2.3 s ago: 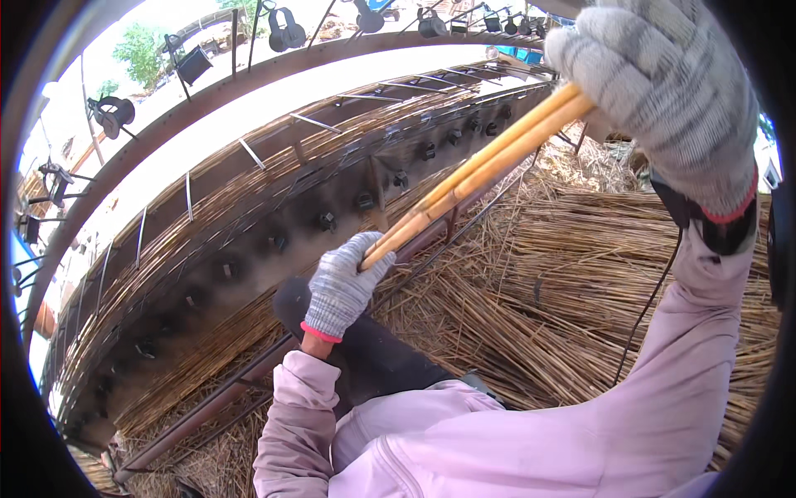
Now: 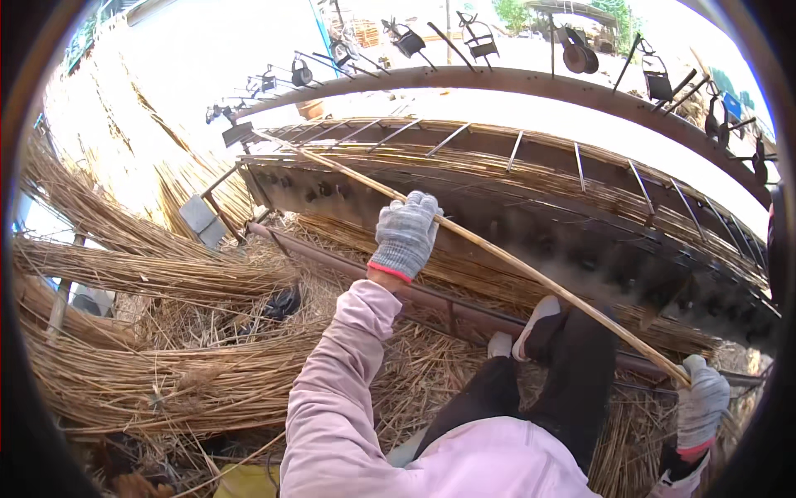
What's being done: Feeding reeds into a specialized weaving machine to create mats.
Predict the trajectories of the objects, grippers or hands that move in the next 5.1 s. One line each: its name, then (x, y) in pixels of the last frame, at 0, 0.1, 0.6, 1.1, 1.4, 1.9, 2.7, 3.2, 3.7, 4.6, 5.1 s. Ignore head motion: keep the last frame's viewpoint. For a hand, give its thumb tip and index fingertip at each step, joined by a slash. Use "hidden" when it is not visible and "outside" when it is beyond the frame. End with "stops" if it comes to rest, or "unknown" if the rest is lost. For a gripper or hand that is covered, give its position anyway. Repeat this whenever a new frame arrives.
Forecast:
small bunch of long reeds: (479, 243) (475, 249) (470, 218) (630, 164) (688, 191) (688, 191) (625, 173) (626, 165) (629, 164) (642, 161) hidden
left hand: (435, 218)/(432, 207) (418, 217)/(413, 207) (373, 177)/(373, 171) (380, 206)/(365, 178) (435, 340)/(439, 318) (500, 408)/(507, 399) stops
right hand: (683, 374)/(690, 372) (692, 390)/(700, 382) (703, 373)/(712, 357) (712, 221)/(724, 213) (608, 273)/(622, 249) (574, 359)/(590, 320) (672, 199)/(670, 177) (661, 193)/(657, 179) (657, 187)/(656, 182) (637, 286)/(639, 269) (541, 450)/(541, 448)

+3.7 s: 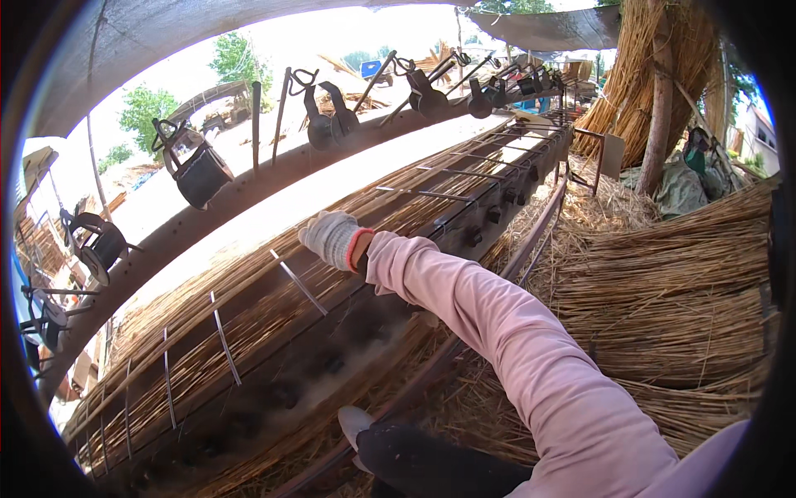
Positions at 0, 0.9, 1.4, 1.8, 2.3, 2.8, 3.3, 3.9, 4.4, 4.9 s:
small bunch of long reeds: hidden hidden hidden hidden hidden hidden hidden hidden (649, 343) (451, 225)
right hand: (319, 243)/(315, 237) (388, 350)/(373, 338) (498, 468)/(495, 466) (501, 471)/(500, 469) (502, 472)/(505, 471) (546, 449)/(546, 443) (641, 429)/(643, 423) (648, 433)/(654, 425) (644, 348)/(651, 339) (496, 363)/(499, 363)

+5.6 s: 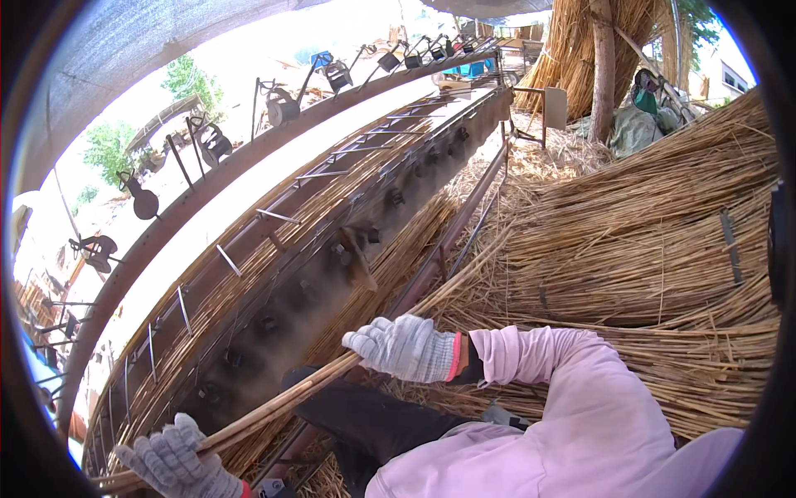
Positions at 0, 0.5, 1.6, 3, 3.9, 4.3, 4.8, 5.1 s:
small bunch of long reeds: (342, 367) (370, 264) (321, 251) hidden hidden hidden hidden hidden
left hand: (161, 427)/(178, 427) outside outside (350, 457)/(344, 450) (333, 474)/(327, 467) (323, 476)/(318, 468) (319, 471)/(316, 464) (324, 465)/(322, 458)
right hand: (370, 364)/(360, 344) (402, 217)/(396, 210) (370, 192)/(366, 180) (479, 398)/(481, 394) (471, 409)/(474, 407) (550, 359)/(551, 355) (589, 359)/(593, 353) (585, 326)/(590, 321)

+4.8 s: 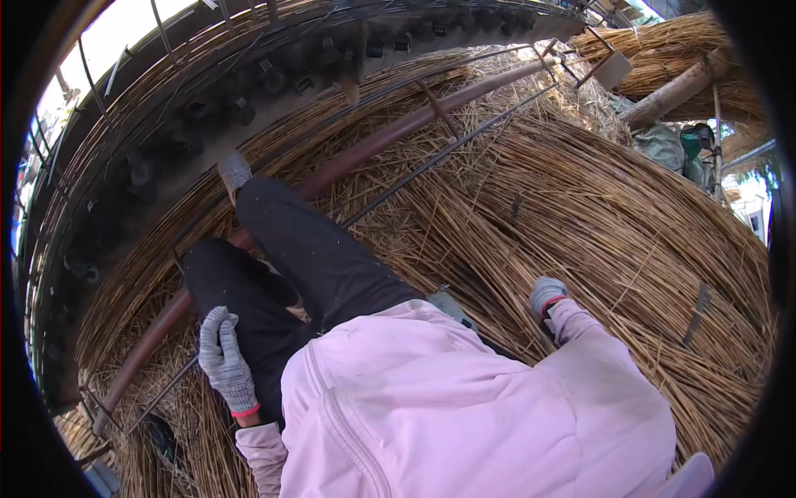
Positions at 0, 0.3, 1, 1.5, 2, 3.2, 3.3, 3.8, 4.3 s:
small bunch of long reeds: hidden hidden hidden hidden (670, 171) hidden hidden (707, 53) (484, 155)
left hand: (226, 324)/(224, 311) (233, 315)/(232, 303) (275, 321)/(273, 312) (261, 310)/(258, 298) (233, 317)/(233, 308) (524, 206)/(518, 136) (503, 159)/(492, 118) (470, 47)/outside unknown
right hand: (537, 296)/(542, 292) (552, 263)/(556, 261) (549, 252)/(554, 251) (547, 161)/(548, 160) (553, 166)/(550, 162) (698, 183)/(690, 161) (696, 123)/(677, 82) unknown

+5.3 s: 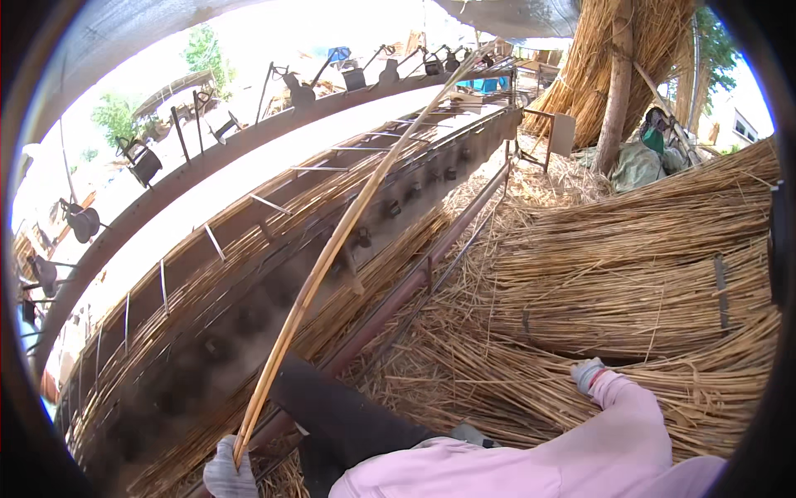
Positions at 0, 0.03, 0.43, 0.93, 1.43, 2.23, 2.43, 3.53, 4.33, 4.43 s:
small bunch of long reeds: (336, 243) (340, 243) (334, 418) outside (152, 444) (130, 448) (131, 447) (117, 414) (104, 382) (98, 345)
left hand: (242, 448)/(234, 438) (245, 446)/(237, 436) (252, 479)/(242, 466) unknown
right hand: (564, 379)/(567, 367) (559, 381)/(560, 364) (446, 304)/(446, 283) (464, 357)/(464, 352) (264, 403)/(268, 397) (228, 400)/(245, 402) (230, 404)/(246, 410) (192, 365)/(218, 371) (171, 327)/(194, 328) (166, 268)/(176, 262)

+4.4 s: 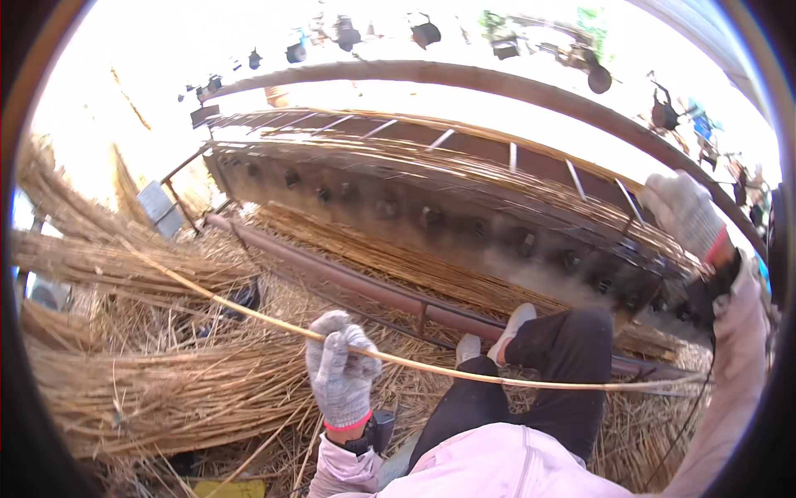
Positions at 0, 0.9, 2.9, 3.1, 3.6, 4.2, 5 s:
small bunch of long reeds: (485, 134) (672, 201) hidden hidden hidden hidden hidden
single long thin reed: (386, 357) (640, 357) (450, 206) (453, 199) (450, 194) (469, 195) (469, 191)
left hand: (334, 338)/(334, 315) (312, 284)/(329, 278) (347, 131)/(324, 114) (372, 133)/(351, 119) (355, 132)/(338, 120) (397, 145)/(374, 126) (383, 137)/(361, 123)
right hand: (650, 195)/(654, 200) (716, 364)/(723, 361) (716, 403)/(710, 402) (695, 396)/(688, 395) (693, 380)/(684, 377) (702, 384)/(694, 385) (705, 374)/(699, 370)

